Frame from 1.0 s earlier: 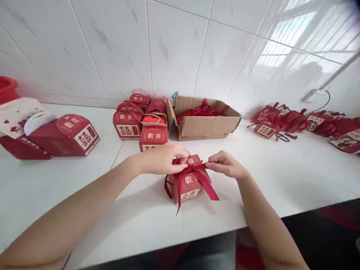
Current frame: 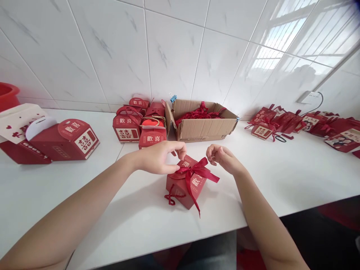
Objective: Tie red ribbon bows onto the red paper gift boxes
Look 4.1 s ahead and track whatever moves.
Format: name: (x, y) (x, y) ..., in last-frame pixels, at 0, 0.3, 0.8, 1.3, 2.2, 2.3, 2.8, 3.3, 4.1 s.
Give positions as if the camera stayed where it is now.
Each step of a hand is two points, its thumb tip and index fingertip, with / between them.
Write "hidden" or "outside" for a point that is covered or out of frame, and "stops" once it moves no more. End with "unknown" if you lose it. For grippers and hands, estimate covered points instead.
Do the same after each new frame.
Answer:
red gift box with ribbon bow: (187, 184) (188, 183) (183, 179) (181, 175) (184, 174) (185, 175) stops
left hand: (179, 168)/(182, 162) (181, 172)/(175, 170) (176, 158)/(178, 162) (176, 150)/(178, 153) (183, 151)/(181, 158) (184, 153)/(180, 160) (189, 148)/(179, 159) (192, 161)/(179, 162) (194, 164)/(176, 162)
right hand: (219, 147)/(210, 158) (217, 191)/(195, 149) (198, 191)/(194, 141) (189, 185)/(194, 141) (202, 160)/(201, 161) (201, 160)/(203, 164) (201, 155)/(204, 164) (200, 166)/(206, 174) (202, 166)/(213, 174)

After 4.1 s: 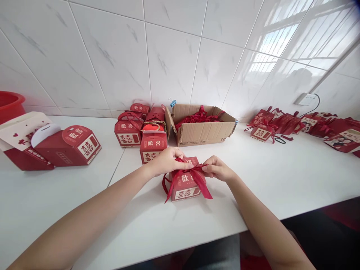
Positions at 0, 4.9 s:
red gift box with ribbon bow: (185, 181) (312, 170)
pink and red gift box with wedding couple picture: (25, 141) (118, 186)
cardboard box of red ribbons: (202, 127) (195, 125)
left hand: (194, 168)/(177, 165) (136, 137)/(129, 111)
right hand: (202, 169)/(213, 176) (209, 127)/(219, 111)

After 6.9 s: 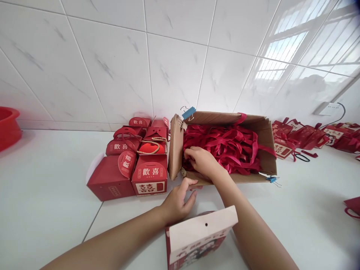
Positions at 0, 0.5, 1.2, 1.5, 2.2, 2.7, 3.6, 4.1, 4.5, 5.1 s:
cardboard box of red ribbons: (224, 149) (223, 149) (222, 149) (219, 146) (213, 142) (211, 156) stops
dark red strap with bow tab: hidden hidden (213, 137) (264, 123) (268, 151) (286, 187) hidden hidden outside hidden
left hand: (195, 194)/(197, 184) (194, 194)/(195, 183) (194, 196)/(197, 183) (192, 195)/(196, 175) (190, 190)/(195, 167) (192, 167)/(197, 162) (189, 215)/(203, 236) (213, 207)/(208, 219) (213, 204)/(194, 238) (191, 245)/(207, 214)
right hand: (193, 159)/(186, 158) (189, 157)/(191, 158) (210, 131)/(211, 129) (272, 117)/(273, 118) (266, 119)/(243, 129) (256, 136)/(245, 150) (214, 204)/(212, 232) (218, 204)/(215, 191) (221, 202)/(227, 202) unknown

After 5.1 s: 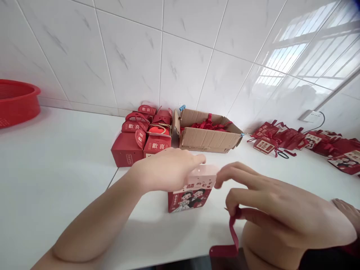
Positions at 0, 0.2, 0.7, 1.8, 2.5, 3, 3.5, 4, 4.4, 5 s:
pink and red gift box with wedding couple picture: (191, 191) (191, 180) (191, 179) (191, 176) (190, 176) (190, 176) (190, 175) (189, 172) (186, 174) (186, 163)
dark red strap with bow tab: (233, 235) (222, 210) (208, 177) (199, 172) (193, 171) (192, 165) (196, 157) (188, 154) (190, 150) (195, 143)
left hand: (189, 179)/(200, 167) (185, 163)/(199, 153) (186, 161)/(189, 163) (184, 165)/(186, 167) (186, 165)/(184, 166) (185, 166)/(184, 167) (190, 163)/(188, 162) (178, 146)/(181, 149) (191, 138)/(190, 139) (185, 138)/(192, 141)
right hand: (239, 203)/(236, 218) (217, 179)/(211, 184) (212, 172)/(210, 178) (209, 168)/(208, 171) (202, 162)/(197, 166) (200, 159)/(199, 158) (199, 158)/(198, 154) (197, 159)/(198, 157) (195, 161)/(191, 163) (198, 154)/(194, 156)

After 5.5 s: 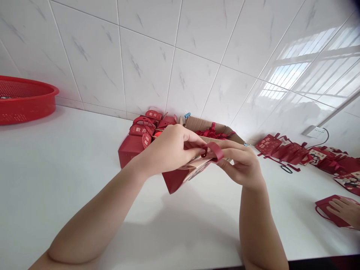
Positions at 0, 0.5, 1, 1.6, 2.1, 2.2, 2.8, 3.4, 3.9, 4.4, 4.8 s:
pink and red gift box with wedding couple picture: (186, 172) (185, 183) (186, 184) (189, 174) (204, 169) (206, 168) (221, 161) (218, 165) (215, 165) (211, 167) (205, 169)
dark red strap with bow tab: (215, 151) (227, 155) (230, 159) (230, 155) (223, 136) (223, 135) (213, 164) (214, 160) (217, 156) (213, 157) (203, 158)
left hand: (205, 150)/(211, 150) (211, 150)/(221, 150) (216, 153)/(227, 158) (221, 154)/(223, 160) (219, 153)/(220, 144) (218, 150)/(219, 144) (223, 164)/(229, 163) (220, 162)/(217, 158) (212, 156)/(228, 154) (206, 160)/(219, 163) (202, 160)/(210, 167)
right hand: (216, 160)/(209, 162) (222, 162)/(218, 169) (223, 161)/(219, 170) (221, 159)/(218, 164) (223, 151)/(232, 145) (223, 150)/(239, 141) (220, 164)/(229, 155) (222, 163)/(223, 157) (223, 160)/(223, 157) (222, 159)/(218, 156) (215, 161)/(210, 159)

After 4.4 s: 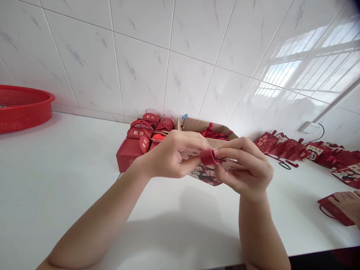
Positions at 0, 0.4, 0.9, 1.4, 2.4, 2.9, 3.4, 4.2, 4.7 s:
pink and red gift box with wedding couple picture: (208, 167) (202, 169) (207, 155) (198, 160) (233, 172) (259, 164) (283, 184) stops
cardboard box of red ribbons: (209, 133) (209, 133) (209, 133) (209, 133) (209, 133) (209, 133) (210, 141) (215, 140) (215, 141)
dark red strap with bow tab: (209, 157) (199, 159) (211, 153) (210, 143) (238, 147) (267, 151) (309, 212) stops
left hand: (202, 161)/(215, 163) (199, 161)/(206, 167) (199, 146)/(209, 153) (194, 146)/(202, 141) unknown
right hand: (217, 159)/(212, 157) (211, 161)/(205, 159) (212, 156)/(211, 151) (208, 150)/(206, 147) (239, 153)/(238, 151) (274, 150)/(275, 147) (240, 145)/(239, 137) (226, 158)/(226, 154) (222, 155)/(224, 149)

